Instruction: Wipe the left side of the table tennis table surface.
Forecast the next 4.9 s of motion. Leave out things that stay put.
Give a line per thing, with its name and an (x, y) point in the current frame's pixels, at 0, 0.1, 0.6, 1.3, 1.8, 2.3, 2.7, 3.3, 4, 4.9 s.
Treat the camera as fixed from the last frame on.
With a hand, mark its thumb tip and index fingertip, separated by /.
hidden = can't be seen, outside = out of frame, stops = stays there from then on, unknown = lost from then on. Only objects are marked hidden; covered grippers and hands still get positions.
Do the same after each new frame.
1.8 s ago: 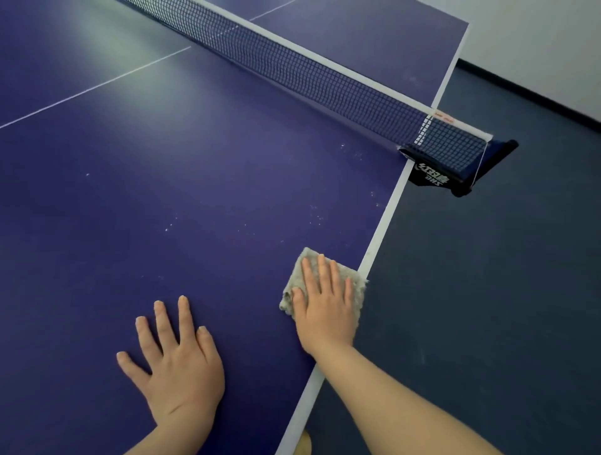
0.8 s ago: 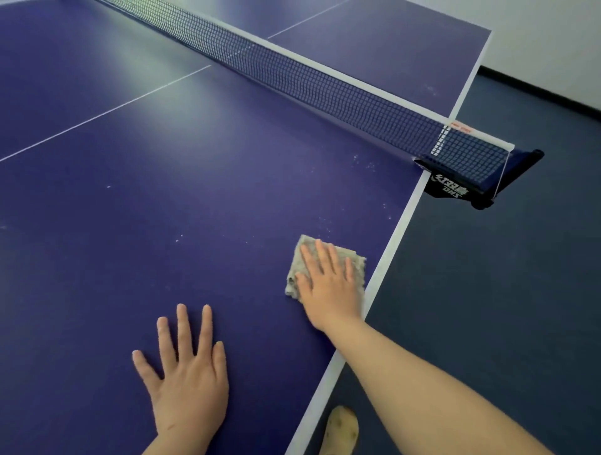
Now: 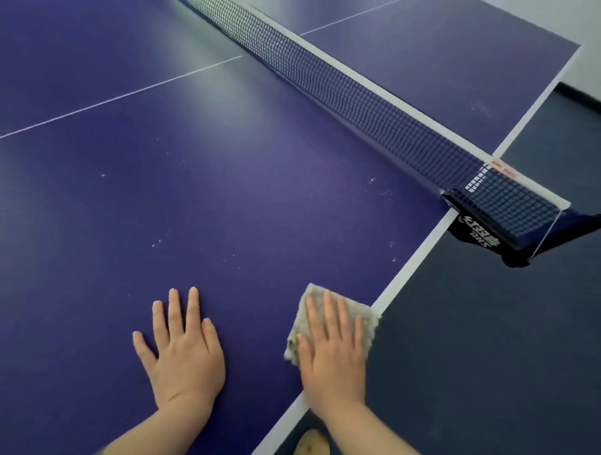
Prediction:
gray cleaning cloth: (332, 327) (292, 320) (295, 331) (179, 302) (123, 318) (121, 308) (150, 262) (82, 272) (13, 258) (68, 193)
left hand: (202, 320)/(185, 288) (202, 320)/(185, 287) (200, 321)/(185, 293) (52, 321)/(22, 294) (50, 324)/(25, 297) (54, 328)/(42, 305) outside outside outside outside
right hand: (306, 329)/(314, 295) (262, 325)/(261, 292) (268, 336)/(271, 302) (150, 316)/(143, 285) (89, 340)/(76, 309) (83, 331)/(79, 300) (121, 277)/(125, 243) (51, 289)/(51, 261) outside (41, 200)/(44, 173)

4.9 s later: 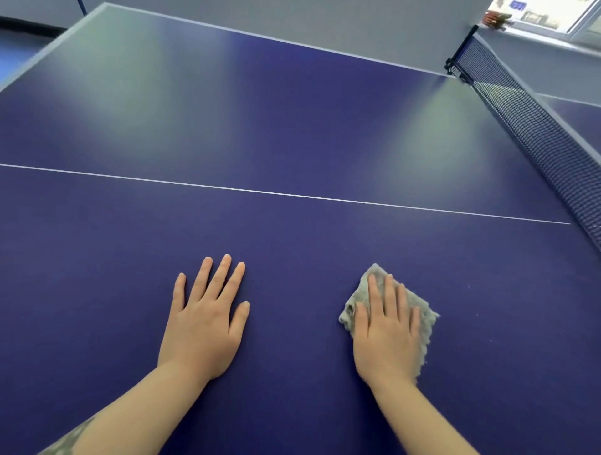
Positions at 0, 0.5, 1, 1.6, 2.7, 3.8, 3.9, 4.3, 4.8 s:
gray cleaning cloth: (389, 314) (455, 347) (524, 374) (520, 340) (585, 303) outside outside (598, 338) outside
left hand: (242, 302)/(236, 266) (256, 310)/(250, 275) (371, 338)/(359, 299) (416, 279)/(410, 246) (469, 260)/(461, 231) (542, 273)/(535, 246) (539, 273)/(531, 247) (538, 318)/(525, 286) (530, 339)/(525, 308)
right hand: (362, 305)/(375, 274) (430, 331)/(440, 300) (500, 356)/(504, 323) (492, 329)/(488, 298) (569, 290)/(560, 265) (588, 266)/(599, 253) outside (576, 319)/(589, 297) outside

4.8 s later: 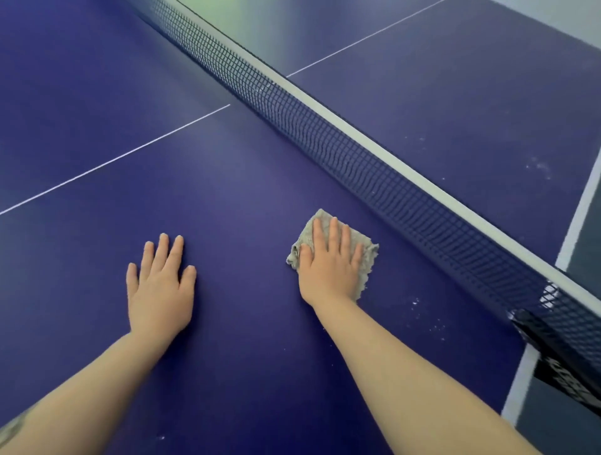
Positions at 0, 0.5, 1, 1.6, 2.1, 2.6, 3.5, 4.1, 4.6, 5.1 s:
gray cleaning cloth: (332, 251) (148, 385) (250, 349) (342, 438) outside (472, 433) (417, 452) (474, 332) (452, 390) (414, 390)
left hand: (185, 268)/(175, 238) outside/(1, 438) outside/(138, 435) outside/(143, 441) outside outside/(302, 429) outside/(303, 430) outside/(306, 430) outside/(308, 429) outside/(303, 429)
right hand: (308, 242)/(323, 215) (99, 408)/(91, 356) (214, 359)/(222, 303) (306, 428)/(329, 377) outside/(409, 404) (428, 432)/(442, 381) outside/(377, 399) (440, 324)/(455, 294) (415, 397)/(420, 345) (381, 398)/(382, 342)

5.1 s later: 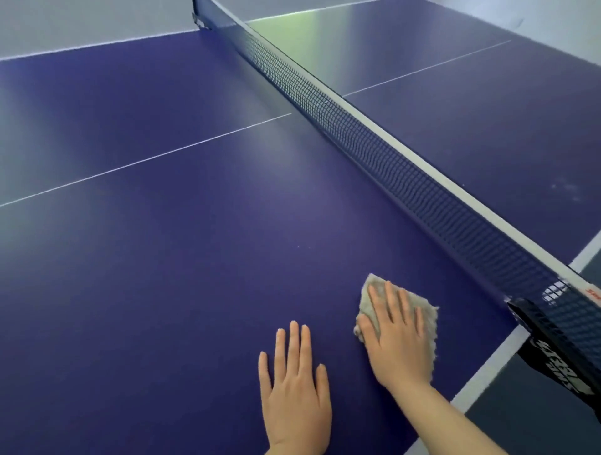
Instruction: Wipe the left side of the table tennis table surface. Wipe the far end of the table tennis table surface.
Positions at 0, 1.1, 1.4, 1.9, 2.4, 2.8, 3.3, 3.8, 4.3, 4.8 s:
gray cleaning cloth: (397, 319) (275, 250) (232, 212) (253, 254) (406, 305) (456, 376) outside outside outside outside
left hand: (319, 366)/(304, 337) (170, 296)/(159, 273) (200, 250)/(190, 228) (200, 252)/(189, 229) (232, 280)/(225, 259) (337, 369)/(331, 336) outside outside outside outside
right hand: (367, 316)/(378, 285) (245, 248)/(260, 226) (206, 214)/(207, 191) (224, 253)/(232, 226) (380, 287)/(398, 266) (428, 374)/(442, 347) outside outside outside outside

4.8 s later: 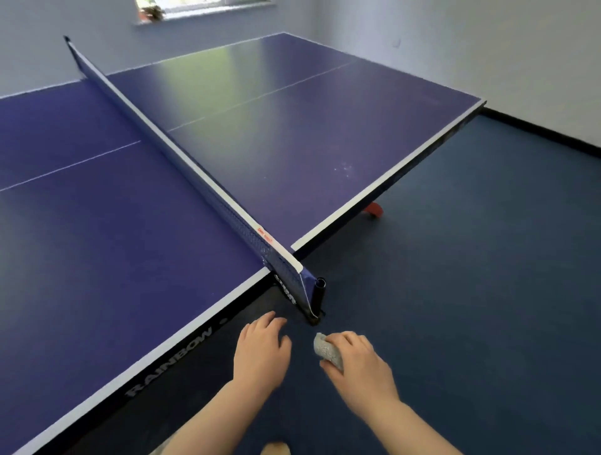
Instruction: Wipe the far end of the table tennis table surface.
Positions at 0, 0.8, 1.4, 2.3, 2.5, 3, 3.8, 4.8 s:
gray cleaning cloth: (331, 350) (192, 312) (236, 299) (386, 378) (455, 380) (458, 278) (369, 191) (308, 182)
left hand: (285, 327)/(286, 309) (147, 302)/(152, 282) (175, 291)/(180, 267) (311, 353)/(323, 325) (374, 359)/(382, 331) (399, 271)/(395, 250) (314, 218)/(299, 207) (273, 205)/(257, 198)
right hand: (320, 354)/(321, 333) (171, 338)/(174, 309) (214, 305)/(233, 286) (356, 385)/(371, 362) (423, 382)/(435, 357) (436, 292)/(440, 270) (362, 213)/(357, 194) (302, 197)/(295, 184)

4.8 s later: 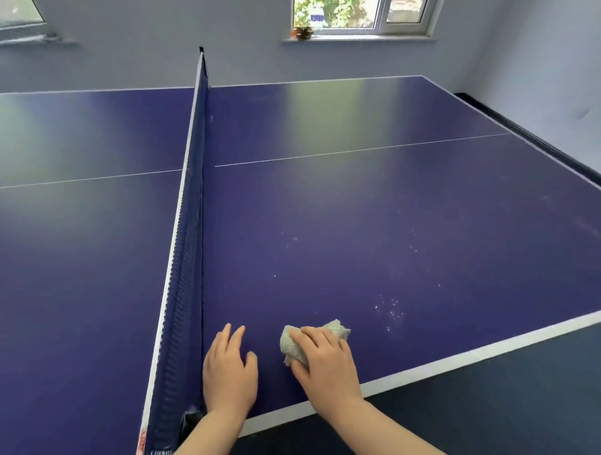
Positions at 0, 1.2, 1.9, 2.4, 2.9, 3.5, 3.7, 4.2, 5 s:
gray cleaning cloth: (311, 341) (300, 340) (323, 354) (339, 352) (359, 347) (364, 360) (341, 349) (363, 362) (420, 318)
left hand: (248, 347)/(238, 321) (240, 351)/(234, 332) (243, 349)/(235, 329) (271, 330)/(266, 311) (270, 329)/(264, 310) (305, 335)/(299, 315) stops
right hand: (287, 364)/(289, 336) (271, 350)/(277, 321) (290, 365)/(299, 337) (307, 355)/(318, 327) (329, 346)/(342, 321) (334, 357)/(345, 332) (312, 349)/(314, 326) (334, 362)/(342, 333) (394, 310)/(407, 288)

